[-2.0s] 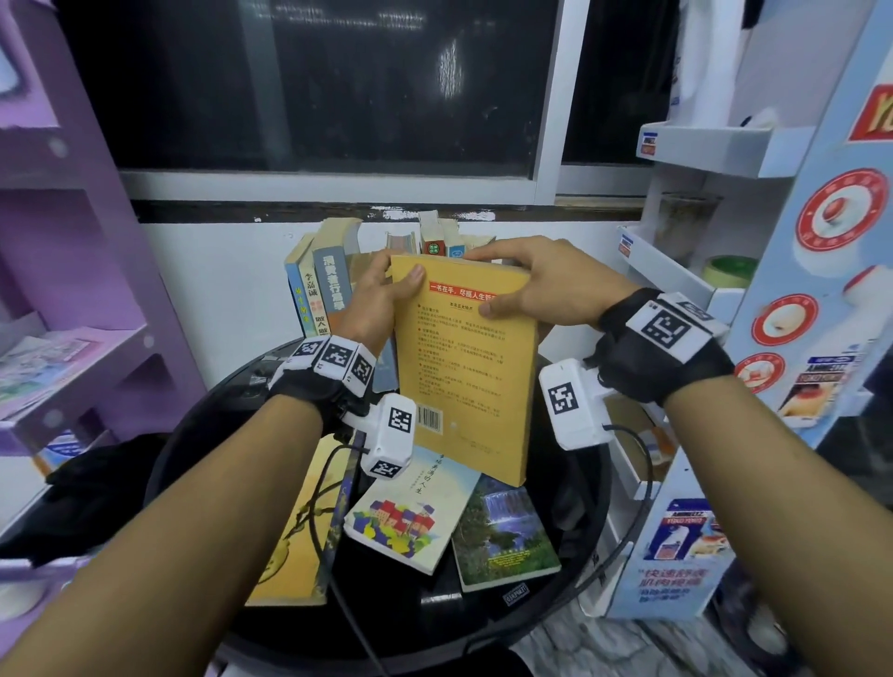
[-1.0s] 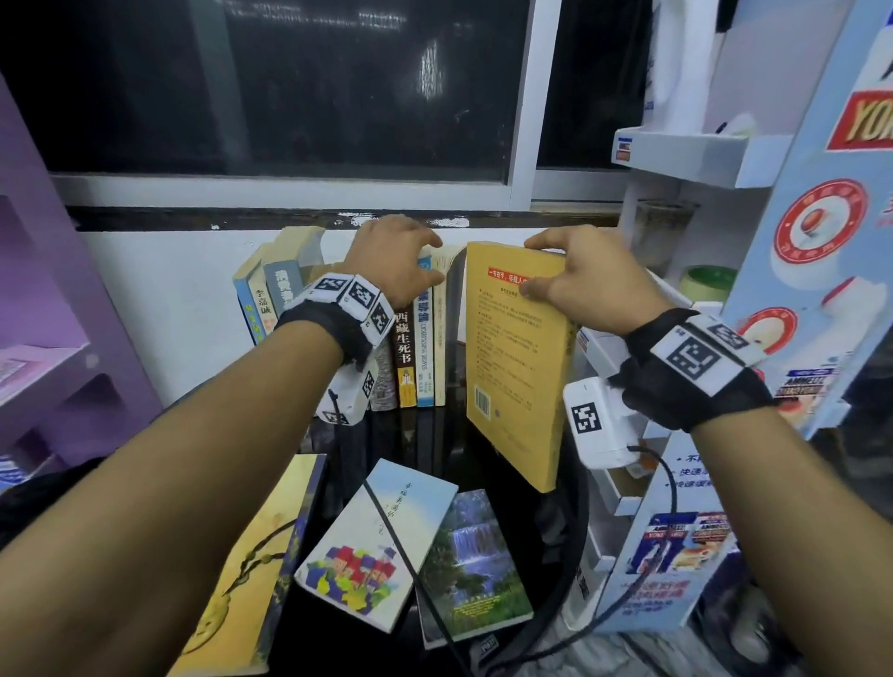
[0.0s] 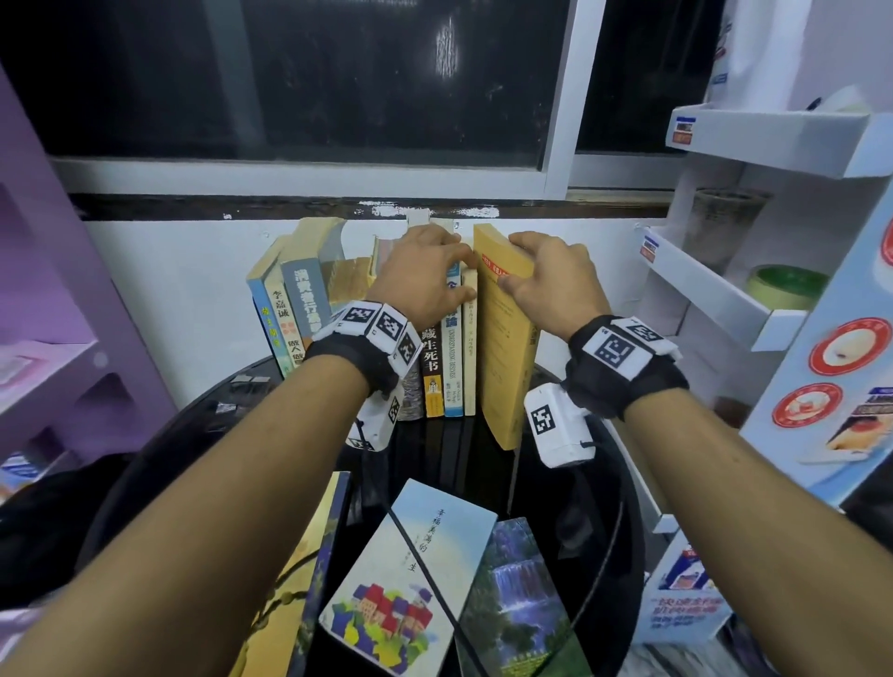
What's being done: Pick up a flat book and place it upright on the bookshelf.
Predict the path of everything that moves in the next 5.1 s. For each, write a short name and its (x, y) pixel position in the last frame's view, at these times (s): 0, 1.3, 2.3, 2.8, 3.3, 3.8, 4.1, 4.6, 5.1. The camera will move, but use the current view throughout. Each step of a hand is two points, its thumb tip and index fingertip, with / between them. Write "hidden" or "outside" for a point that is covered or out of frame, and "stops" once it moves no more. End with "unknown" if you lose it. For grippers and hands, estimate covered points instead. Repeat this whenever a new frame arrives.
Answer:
yellow paperback with red banner: (505, 338) (487, 322) stops
left hand: (478, 286)/(476, 258) (480, 292)/(470, 261) (476, 288)/(465, 260) (470, 288)/(468, 262) (459, 316)/(460, 282) (432, 424)/(427, 385) (432, 485)/(413, 446) (428, 545)/(408, 471) (424, 530)/(407, 470)
right hand: (502, 272)/(508, 242) (480, 306)/(471, 230) (470, 317)/(464, 235) (474, 314)/(478, 233) (478, 333)/(486, 248) (452, 432)/(467, 368) (432, 495)/(457, 433) (440, 566)/(464, 513) (451, 560)/(451, 493)

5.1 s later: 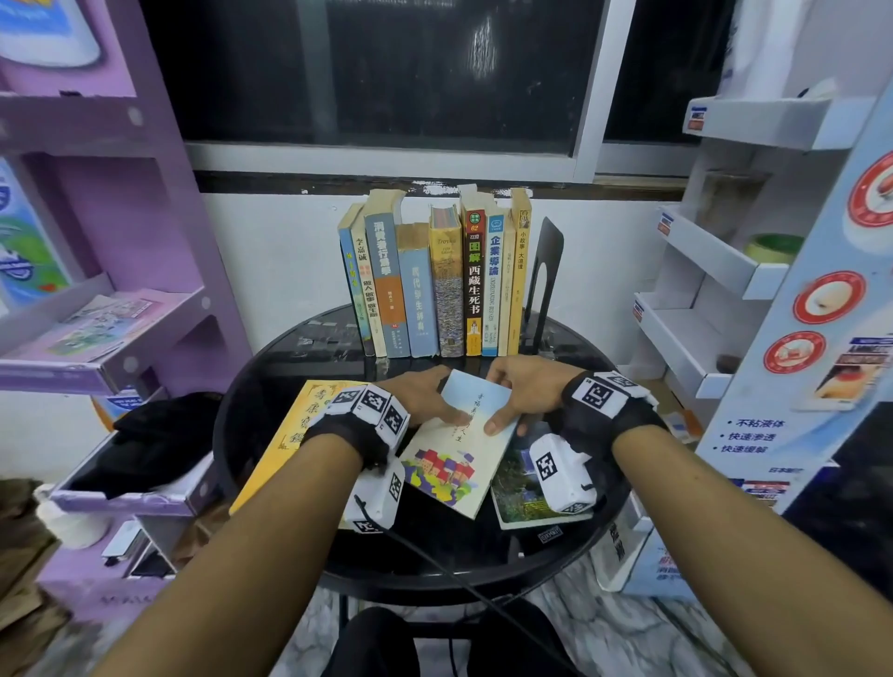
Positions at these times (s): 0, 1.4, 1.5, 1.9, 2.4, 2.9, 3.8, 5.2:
pale blue book with colorful houses: (455, 444) (557, 345) (561, 341) (560, 313) (536, 306) (529, 309) stops
left hand: (467, 419)/(453, 384) (526, 255)/(523, 226) (529, 241)/(528, 211) (538, 222)/(533, 190) (528, 230)/(532, 193) (528, 232)/(530, 197) (531, 237)/(529, 197) (514, 472)/(506, 416)
right hand: (490, 433)/(489, 394) (565, 314)/(561, 300) (570, 309)/(565, 295) (566, 289)/(563, 275) (536, 284)/(538, 269) (519, 303)/(524, 260) (518, 311)/(525, 252) (539, 478)/(524, 424)

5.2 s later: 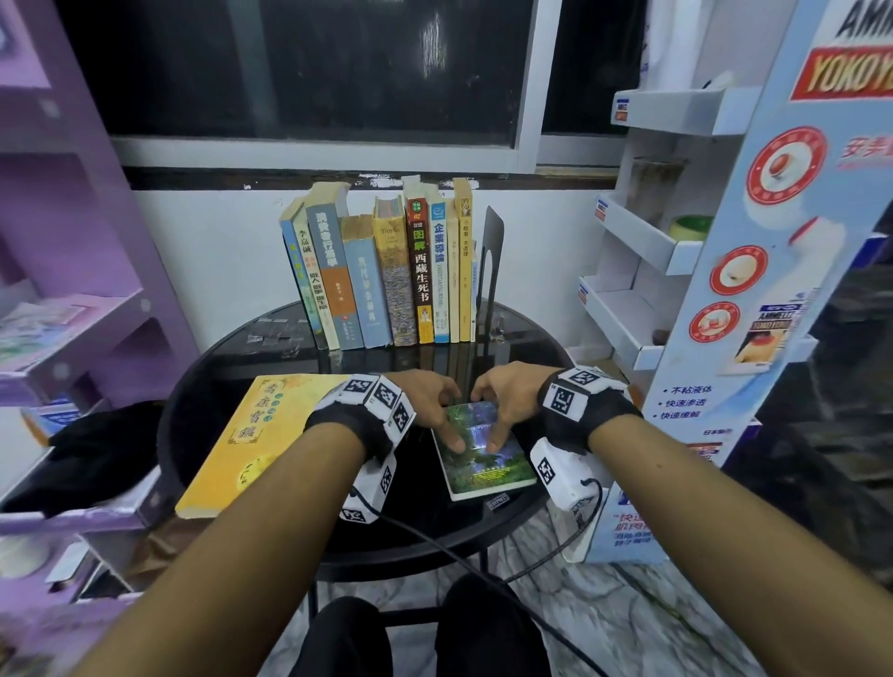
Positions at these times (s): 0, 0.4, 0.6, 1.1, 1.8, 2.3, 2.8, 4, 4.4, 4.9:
green book with waterfall cover: (481, 449) (481, 444) (482, 437) (477, 393) (499, 328) (506, 308) (489, 298) (477, 294) stops
left hand: (464, 446)/(456, 396) (457, 453)/(453, 407) (459, 446)/(456, 398) (462, 390)/(464, 347) (475, 256)/(476, 231) (484, 231)/(482, 191) (474, 235)/(471, 182) (472, 237)/(467, 185) (472, 237)/(469, 185) (463, 234)/(471, 186)
right hand: (487, 451)/(474, 402) (486, 450)/(475, 397) (487, 444)/(479, 385) (483, 394)/(483, 350) (508, 312)/(503, 296) (515, 297)/(507, 286) (491, 286)/(491, 273) (475, 305)/(472, 254) (474, 301)/(472, 254) (473, 293)/(475, 250)

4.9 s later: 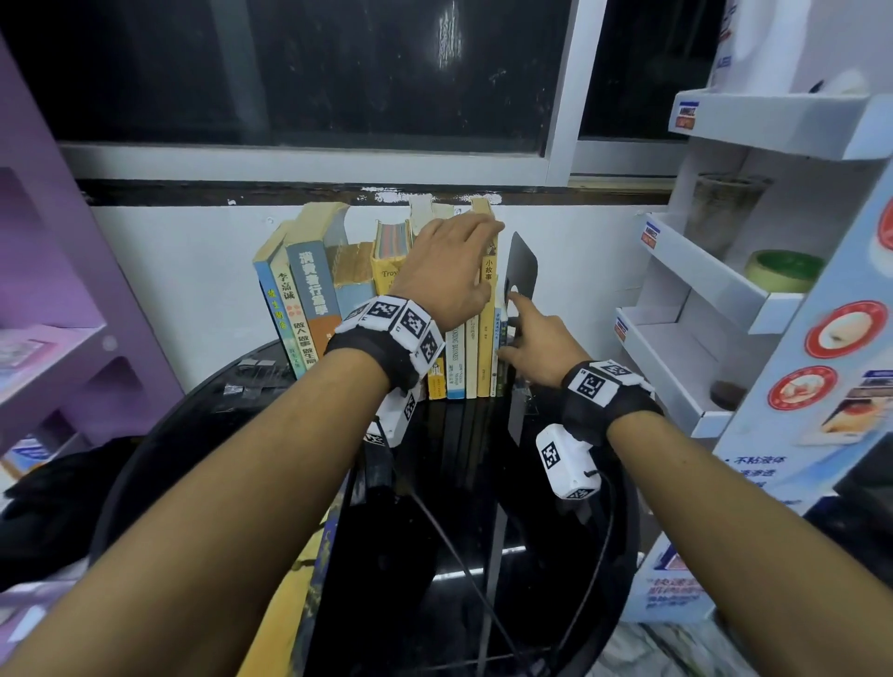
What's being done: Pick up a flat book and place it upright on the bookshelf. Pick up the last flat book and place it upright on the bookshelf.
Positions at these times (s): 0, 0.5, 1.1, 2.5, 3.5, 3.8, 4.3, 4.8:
yellow book with pendant picture and dark blue spine: (296, 600) (296, 600) (275, 539) (301, 483) (480, 421) (550, 412) (567, 375) (541, 345)
left hand: (486, 280)/(498, 218) (417, 327)/(421, 291) (285, 475)/(275, 422) (281, 457)/(248, 392) (464, 366)/(433, 298) (509, 313)/(491, 242) (517, 290)/(510, 219) (485, 281)/(495, 219)
right hand: (497, 347)/(500, 292) (469, 369)/(481, 330) (309, 478)/(340, 417) (313, 466)/(317, 381) (501, 363)/(485, 313) (575, 342)/(565, 311) (587, 310)/(582, 278) (556, 291)/(543, 262)

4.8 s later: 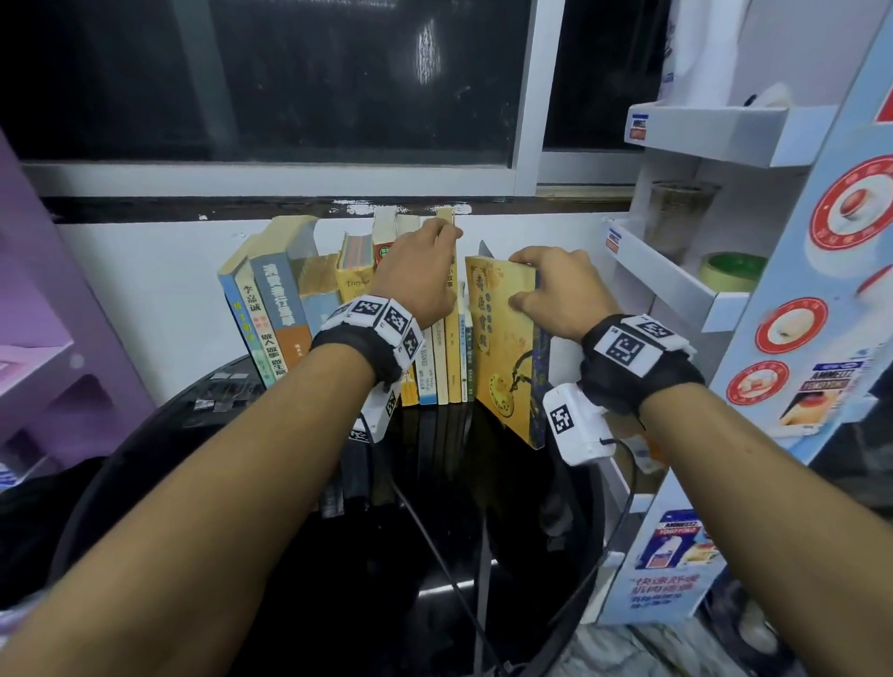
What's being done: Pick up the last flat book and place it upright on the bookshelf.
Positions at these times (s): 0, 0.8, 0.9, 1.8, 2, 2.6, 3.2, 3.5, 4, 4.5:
yellow book with pendant picture and dark blue spine: (507, 349) (492, 285) (490, 287) (481, 306) (481, 309) (479, 313) (480, 314) (481, 307) (478, 309) (476, 314)
left hand: (449, 288)/(457, 227) (451, 289)/(458, 222) (452, 289)/(458, 221) (456, 292)/(458, 223) (456, 291)/(460, 222) (459, 291)/(463, 222) (457, 288)/(464, 220) (412, 261)/(412, 202) (263, 284)/(234, 266) (282, 305)/(261, 273)
right hand: (515, 296)/(503, 268) (501, 239)/(510, 203) (498, 247)/(506, 212) (477, 299)/(481, 242) (477, 306)/(475, 259) (468, 333)/(466, 265) (469, 328)/(473, 254) (465, 325)/(490, 250) (438, 315)/(486, 265) (441, 319)/(474, 274)

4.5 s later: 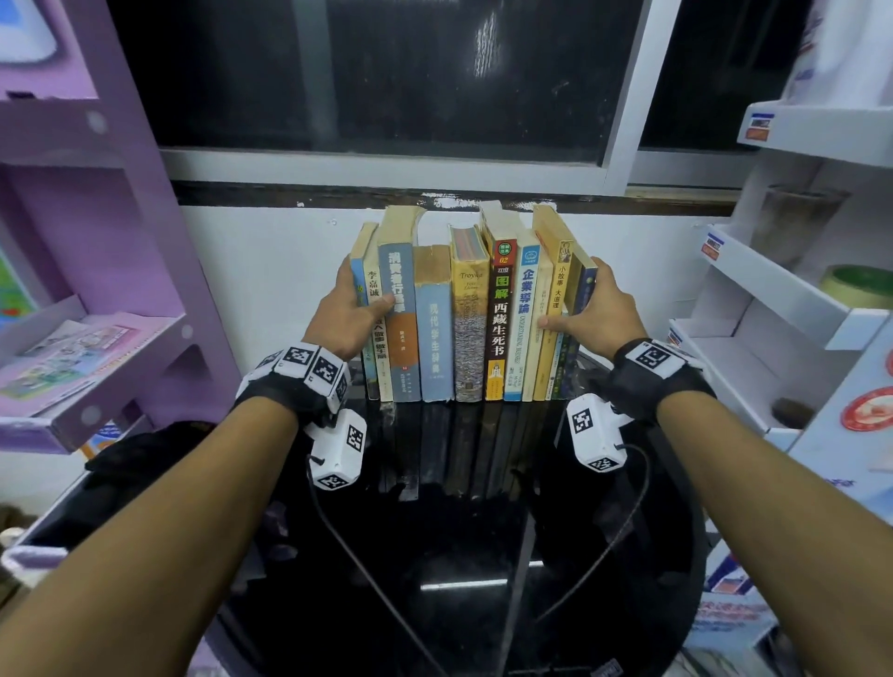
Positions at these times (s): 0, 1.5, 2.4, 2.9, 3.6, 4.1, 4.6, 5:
yellow book with pendant picture and dark blue spine: (578, 314) (582, 314) (587, 298) stops
left hand: (391, 292)/(370, 260) (382, 286)/(363, 252) (382, 272)/(378, 224) (384, 273)/(382, 221) (400, 269)/(395, 216) (433, 283)/(444, 235) (433, 286)/(444, 235) (501, 260)/(514, 215)
right hand: (540, 317)/(575, 273) (556, 292)/(607, 246) (389, 390)/(356, 345) (390, 391)/(353, 344) (444, 383)/(407, 338) (442, 378)/(406, 336) (443, 383)/(405, 335) (488, 376)/(450, 338)

